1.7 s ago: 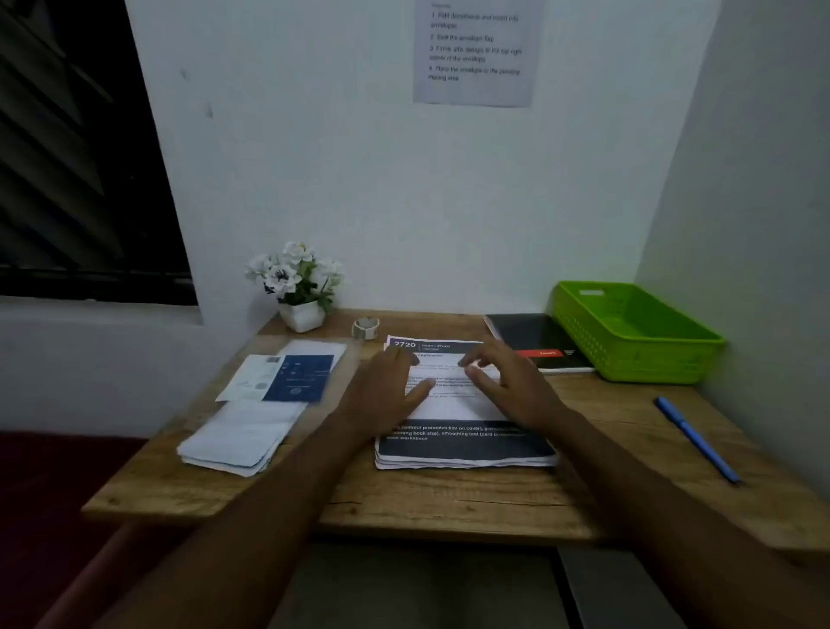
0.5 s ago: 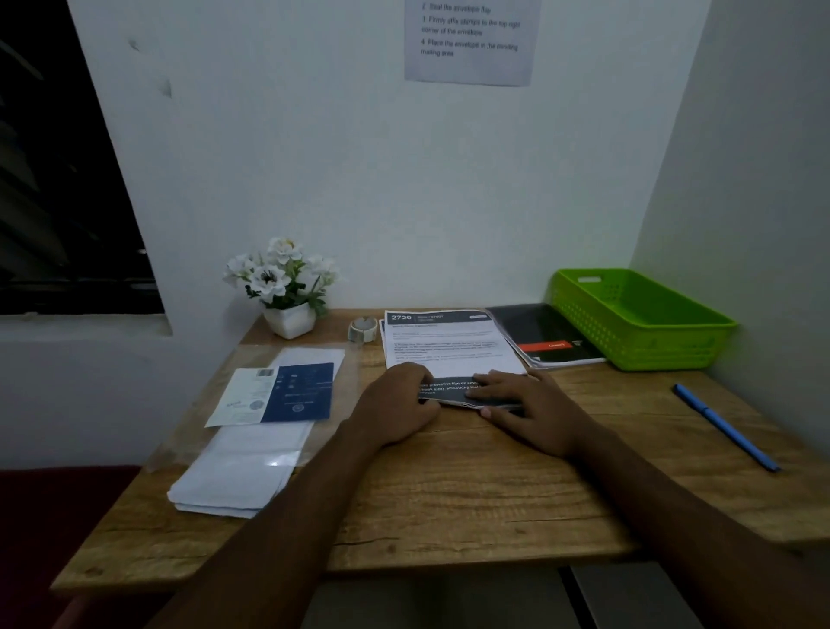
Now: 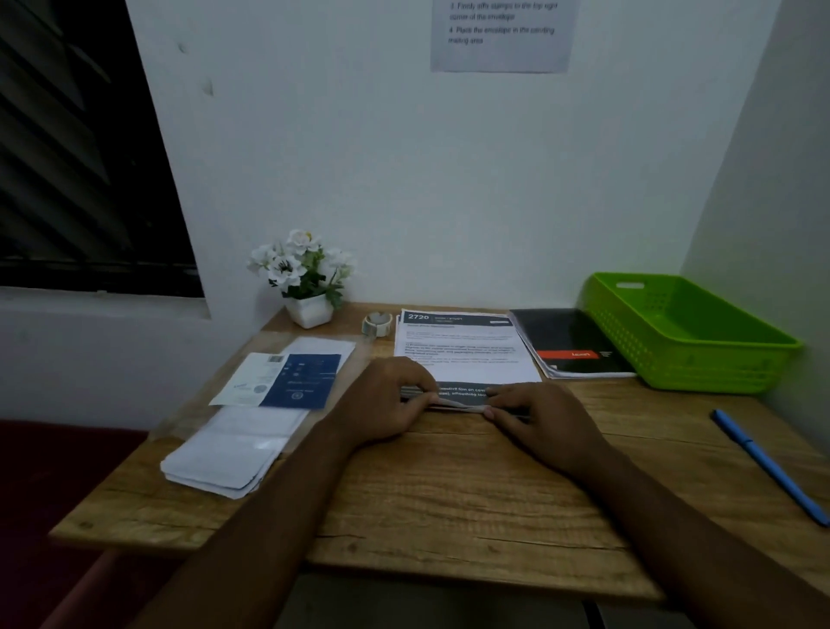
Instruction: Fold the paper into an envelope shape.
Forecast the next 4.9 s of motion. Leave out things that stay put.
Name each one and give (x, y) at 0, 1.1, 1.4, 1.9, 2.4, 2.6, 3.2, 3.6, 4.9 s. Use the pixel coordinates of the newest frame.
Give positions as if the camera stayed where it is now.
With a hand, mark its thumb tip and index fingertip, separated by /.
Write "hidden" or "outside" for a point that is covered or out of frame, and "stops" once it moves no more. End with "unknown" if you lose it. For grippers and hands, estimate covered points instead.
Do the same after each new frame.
printed sheet numbered 2720: (464, 355) (494, 417) (499, 457) (502, 446) (506, 457) (506, 457) (498, 450) (495, 454) (504, 499)
left hand: (438, 399)/(440, 392) (435, 482)/(443, 470) (440, 579)/(443, 557) (440, 359)/(410, 372) (447, 384)/(416, 377) (442, 399)/(423, 380) (436, 398)/(418, 367) (419, 390)/(424, 364) (428, 438)/(431, 404)
right hand: (484, 409)/(475, 398) (564, 495)/(537, 474) (559, 581)/(536, 548) (567, 360)/(562, 373) (542, 378)/(559, 378) (540, 385)/(556, 379) (546, 394)/(556, 388) (548, 394)/(562, 393) (553, 449)/(544, 409)

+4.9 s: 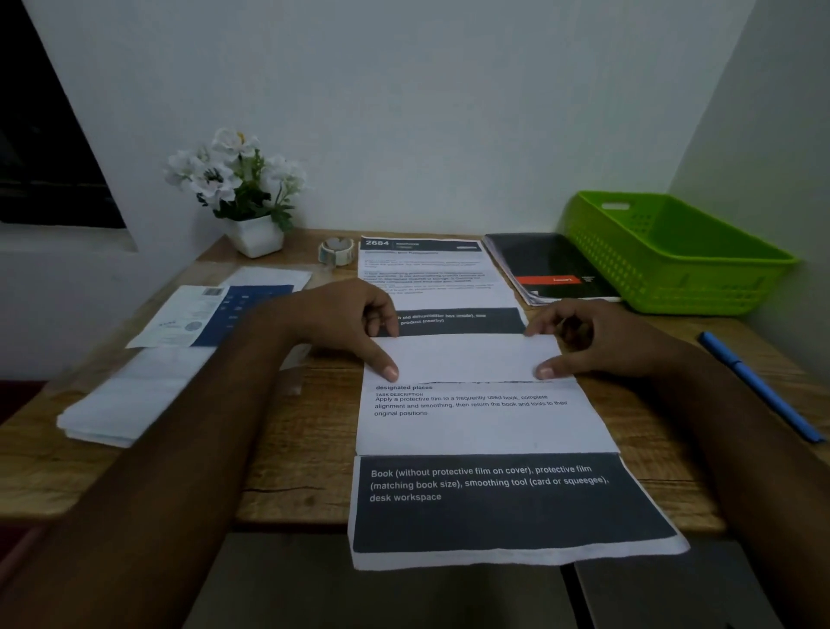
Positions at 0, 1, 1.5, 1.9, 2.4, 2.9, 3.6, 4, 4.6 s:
printed sheet numbered 2720: (482, 434) (480, 410) (468, 392) (473, 411) (476, 434) (478, 436) (472, 439) (471, 436) (473, 395)
left hand: (397, 373)/(400, 337) (402, 357)/(403, 321) (390, 348)/(387, 332) (386, 365)/(407, 336) (380, 408)/(383, 386) (391, 409)/(380, 379) (394, 417)/(407, 332) (389, 420)/(387, 299) (379, 375)/(370, 353)
right hand: (537, 379)/(527, 337) (533, 369)/(526, 338) (523, 351)/(535, 339) (541, 370)/(527, 358) (562, 379)/(533, 376) (547, 413)/(534, 364) (540, 431)/(528, 355) (541, 428)/(526, 356) (546, 388)/(563, 341)

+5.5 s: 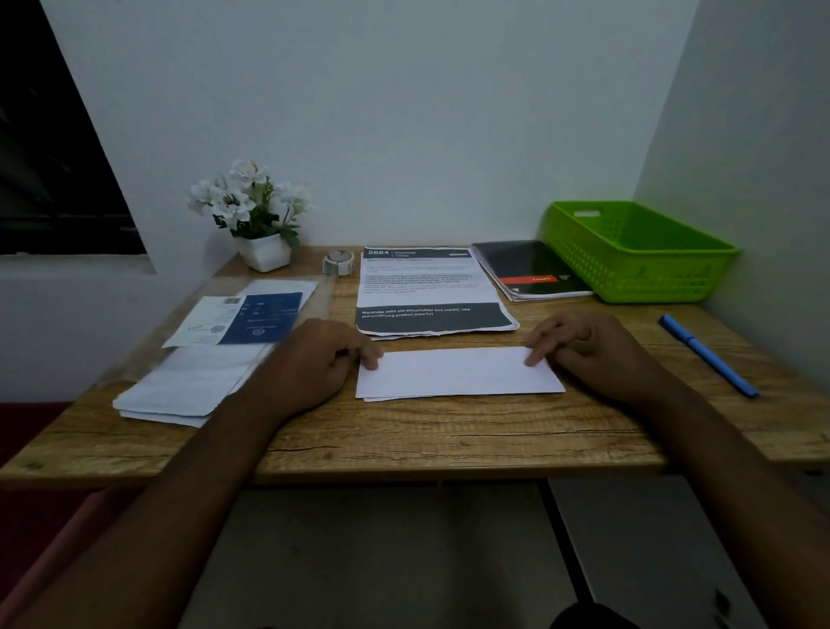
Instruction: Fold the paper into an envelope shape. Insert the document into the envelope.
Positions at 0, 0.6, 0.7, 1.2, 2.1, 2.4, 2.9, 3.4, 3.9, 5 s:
printed sheet numbered 2720: (456, 372) (443, 378) (441, 379) (461, 379) stops
long white envelope: (210, 354) (210, 354) (210, 354) (210, 354) (210, 354) (210, 354) (167, 372) (158, 363) (196, 356) (183, 329)
left hand: (349, 352)/(377, 362) (424, 392)/(427, 369) (421, 390)/(425, 376) (404, 382)/(412, 371) (292, 368)/(292, 351) (178, 400)/(183, 362) (147, 356)/(155, 345) (148, 343)/(152, 335) (153, 333)/(153, 329) (178, 400)/(145, 317)
right hand: (554, 351)/(528, 360) (466, 381)/(452, 360) (439, 392)/(426, 362) (519, 395)/(500, 366) (467, 343)/(461, 340) (325, 363)/(325, 355) (153, 407)/(173, 401) (150, 381)/(166, 384) (207, 376)/(196, 364) (210, 308)/(223, 310)

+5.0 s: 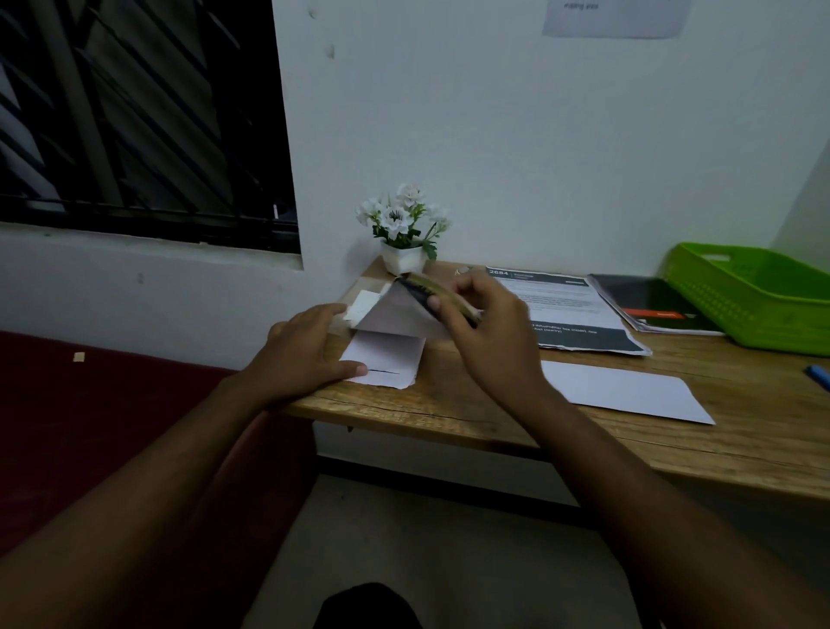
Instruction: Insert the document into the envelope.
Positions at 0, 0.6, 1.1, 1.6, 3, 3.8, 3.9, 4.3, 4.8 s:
printed sheet numbered 2720: (607, 389) (607, 389) (607, 389) (607, 389) (696, 325) (707, 342) (701, 342) (701, 339) (702, 347)
long white envelope: (409, 309) (546, 324) (539, 336) (532, 317) (470, 269) (482, 278) (481, 281) (480, 284) (502, 298)
left hand: (367, 366)/(347, 300) (463, 305)/(444, 308) (566, 388)/(549, 304) (589, 357)/(582, 280) (479, 311)/(503, 242) (492, 318)/(513, 245) (494, 323)/(515, 246) (496, 325)/(506, 246) (517, 345)/(530, 263)
right hand: (432, 295)/(441, 298) (667, 315)/(654, 306) (636, 344)/(629, 329) (631, 325)/(620, 311) (724, 372)/(714, 343) (727, 381)/(706, 341) (728, 383)/(711, 337) (736, 376)/(717, 327) (736, 377)/(710, 335)

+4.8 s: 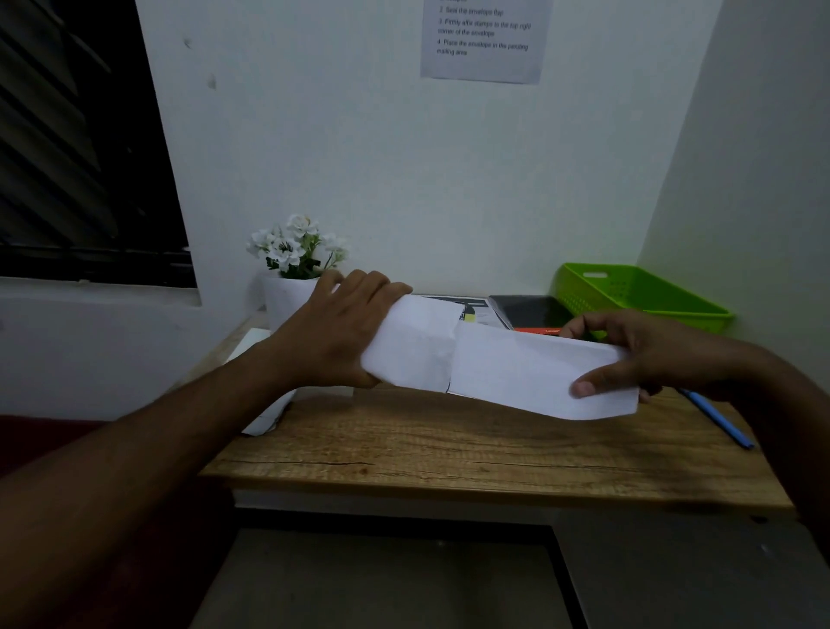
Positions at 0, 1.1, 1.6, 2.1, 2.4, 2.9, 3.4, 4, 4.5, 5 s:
printed sheet numbered 2720: (534, 371) (510, 350) (516, 360) (516, 366) hidden hidden hidden hidden hidden hidden
long white envelope: (370, 331) (369, 350) (380, 354) (382, 356) (391, 358) (396, 361) (395, 360) (402, 350) (466, 291) (480, 326)
left hand: (390, 378)/(401, 293) (417, 405)/(417, 310) (435, 407)/(429, 310) (445, 409)/(440, 313) (458, 409)/(449, 315) (460, 411)/(450, 315) (463, 411)/(455, 317) (463, 407)/(471, 312) (506, 353)/(497, 306) (488, 339)/(487, 333)
right hand: (576, 395)/(558, 355) (589, 354)/(596, 347) (553, 361)/(559, 356) (521, 364)/(523, 356) (516, 367)/(513, 355) (546, 350)/(528, 343) (526, 366)/(506, 365) (519, 373)/(513, 367) (523, 355)/(531, 345) (494, 373)/(486, 346)

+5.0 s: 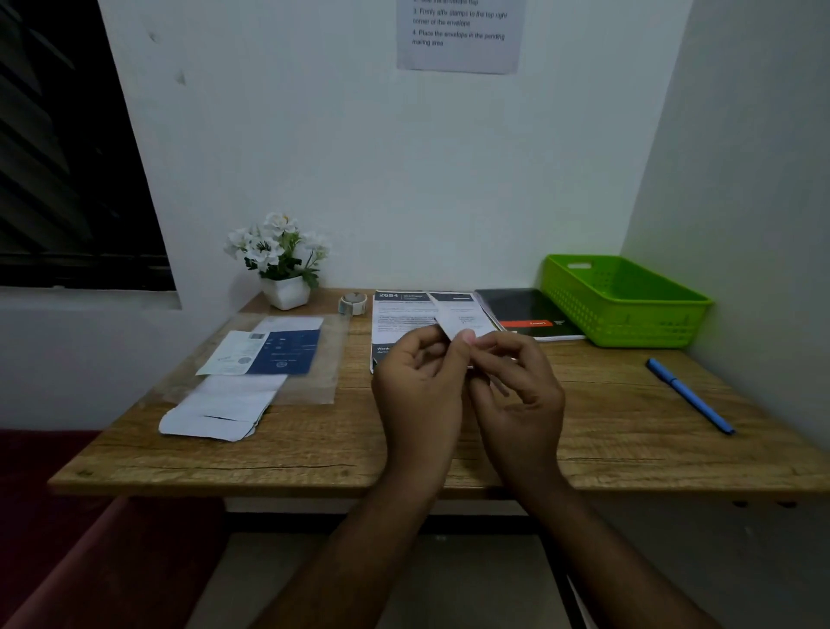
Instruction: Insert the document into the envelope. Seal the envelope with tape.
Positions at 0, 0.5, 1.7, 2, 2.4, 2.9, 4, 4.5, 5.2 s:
long white envelope: (460, 320) (480, 321) (453, 408) (456, 409) (460, 412) (441, 419) stops
small roll of tape: (353, 303) (353, 303) (353, 303) (353, 303) (353, 303) (353, 303) (352, 303) (369, 285) (388, 305)
left hand: (466, 334)/(466, 328) (394, 316)/(399, 311) (352, 390)/(347, 379) (354, 389)/(346, 387) (356, 384)/(342, 393) (358, 316)/(356, 313) (336, 313)/(333, 300) (383, 315)/(366, 276) (397, 331)/(394, 287)
right hand: (475, 368)/(466, 341) (546, 331)/(554, 303) (564, 417)/(570, 414) (563, 417)/(569, 408) (555, 398)/(561, 395) (423, 319)/(425, 321) (360, 309)/(359, 302) (382, 297)/(378, 296) (402, 299)/(395, 287)

